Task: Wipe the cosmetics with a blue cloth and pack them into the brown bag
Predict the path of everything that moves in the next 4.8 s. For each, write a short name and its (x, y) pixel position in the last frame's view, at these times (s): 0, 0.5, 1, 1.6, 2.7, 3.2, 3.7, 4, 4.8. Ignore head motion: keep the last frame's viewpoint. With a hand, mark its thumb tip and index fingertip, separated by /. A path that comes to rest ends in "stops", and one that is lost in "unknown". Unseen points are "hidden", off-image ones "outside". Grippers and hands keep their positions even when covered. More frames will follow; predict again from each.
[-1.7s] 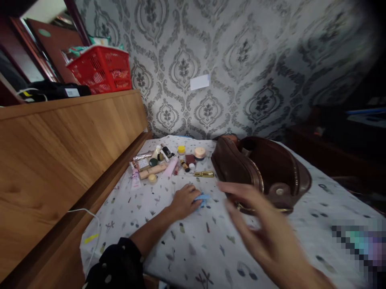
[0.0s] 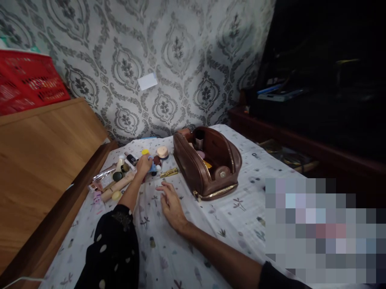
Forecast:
blue cloth: (153, 168) (153, 166) (148, 170) (149, 198) (145, 196) (144, 197) (153, 203) (146, 203) (145, 212)
dark red bottle with white cap: (157, 162) (158, 163) (154, 164) (157, 182) (156, 193) (157, 192) (157, 192) (156, 192) (154, 197)
left hand: (150, 158)/(151, 158) (160, 157)/(154, 157) (152, 156)/(150, 158) (146, 177)/(149, 180) (144, 180)/(146, 185) (146, 182)/(147, 184) (152, 185)/(155, 186) (147, 184)/(148, 190) (152, 189)/(155, 192)
right hand: (163, 196)/(154, 190) (163, 200)/(154, 190) (162, 191)/(163, 179) (162, 184)/(162, 184) (159, 192)/(157, 191) (160, 188)/(161, 191) (157, 194)/(157, 192) (159, 191)/(159, 190) (160, 193)/(156, 185)

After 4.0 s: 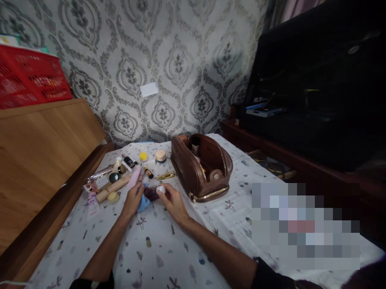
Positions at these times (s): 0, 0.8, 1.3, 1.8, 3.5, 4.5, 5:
blue cloth: (144, 203) (142, 212) (145, 207) (148, 207) (157, 195) hidden hidden
dark red bottle with white cap: (154, 193) (152, 197) (154, 201) (156, 196) (171, 182) (195, 141) (194, 142)
left hand: (145, 184)/(146, 191) (151, 189)/(152, 192) (149, 185)/(146, 195) (154, 190)/(153, 193) (168, 171)/(167, 176) unknown
right hand: (158, 190)/(157, 190) (159, 193)/(155, 185) (155, 194)/(158, 190) (158, 189)/(157, 181) (173, 167)/(170, 164) (200, 144)/(197, 140) (200, 144)/(196, 143)

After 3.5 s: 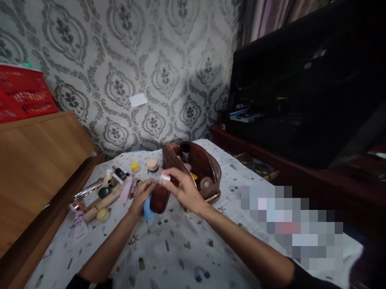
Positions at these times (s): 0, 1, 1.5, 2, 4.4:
blue cloth: (148, 210) hidden hidden (168, 151) (149, 226)
dark red bottle with white cap: (160, 195) (184, 149) (183, 151) hidden (187, 157)
right hand: (161, 180)/(159, 177) (188, 152)/(186, 149) (188, 152)/(185, 151) (182, 152)/(181, 151) (192, 177)/(187, 173)

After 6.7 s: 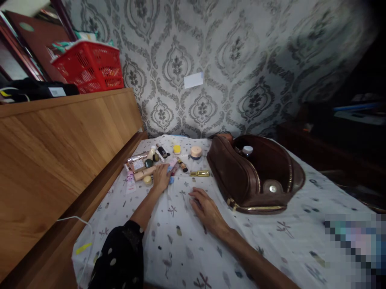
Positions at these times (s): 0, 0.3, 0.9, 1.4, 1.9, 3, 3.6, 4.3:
blue cloth: (171, 176) (171, 176) hidden hidden hidden (169, 160) (175, 193) (190, 190)
black bottle with silver cap: (162, 152) (162, 152) (162, 152) (160, 149) (161, 148) (167, 150) (189, 176) (198, 190)
left hand: (169, 171)/(170, 165) (169, 171)/(172, 166) (164, 161)/(166, 156) (170, 152)/(167, 149) (169, 154)/(168, 152) (173, 153)/(171, 150) (185, 190)/(185, 178) (191, 182)/(189, 173)
right hand: (192, 200)/(188, 196) (192, 200)/(187, 197) (193, 200)/(188, 197) (192, 200)/(188, 197) (193, 202)/(188, 198) (194, 203)/(189, 198) (200, 188)/(197, 183) (205, 185)/(203, 189)

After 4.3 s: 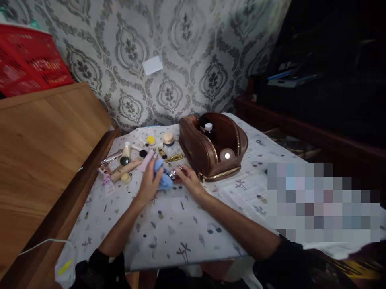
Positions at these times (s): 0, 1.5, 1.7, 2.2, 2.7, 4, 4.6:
blue cloth: (163, 176) (167, 184) (165, 183) (164, 182) (160, 182) (164, 183) (157, 182)
black bottle with silver cap: (172, 173) (171, 179) (171, 176) (172, 175) (170, 173) (174, 172) (172, 205)
left hand: (162, 169)/(161, 161) (172, 187)/(171, 175) (171, 185)/(169, 174) (169, 189)/(167, 170) (164, 178)/(164, 179) (171, 187)/(169, 173) (162, 176)/(164, 176)
right hand: (175, 168)/(176, 172) (173, 170)/(179, 175) (175, 171)/(173, 168) (178, 168)/(180, 170) (178, 166)/(180, 167) (175, 170)/(177, 170) (167, 194)/(167, 195)

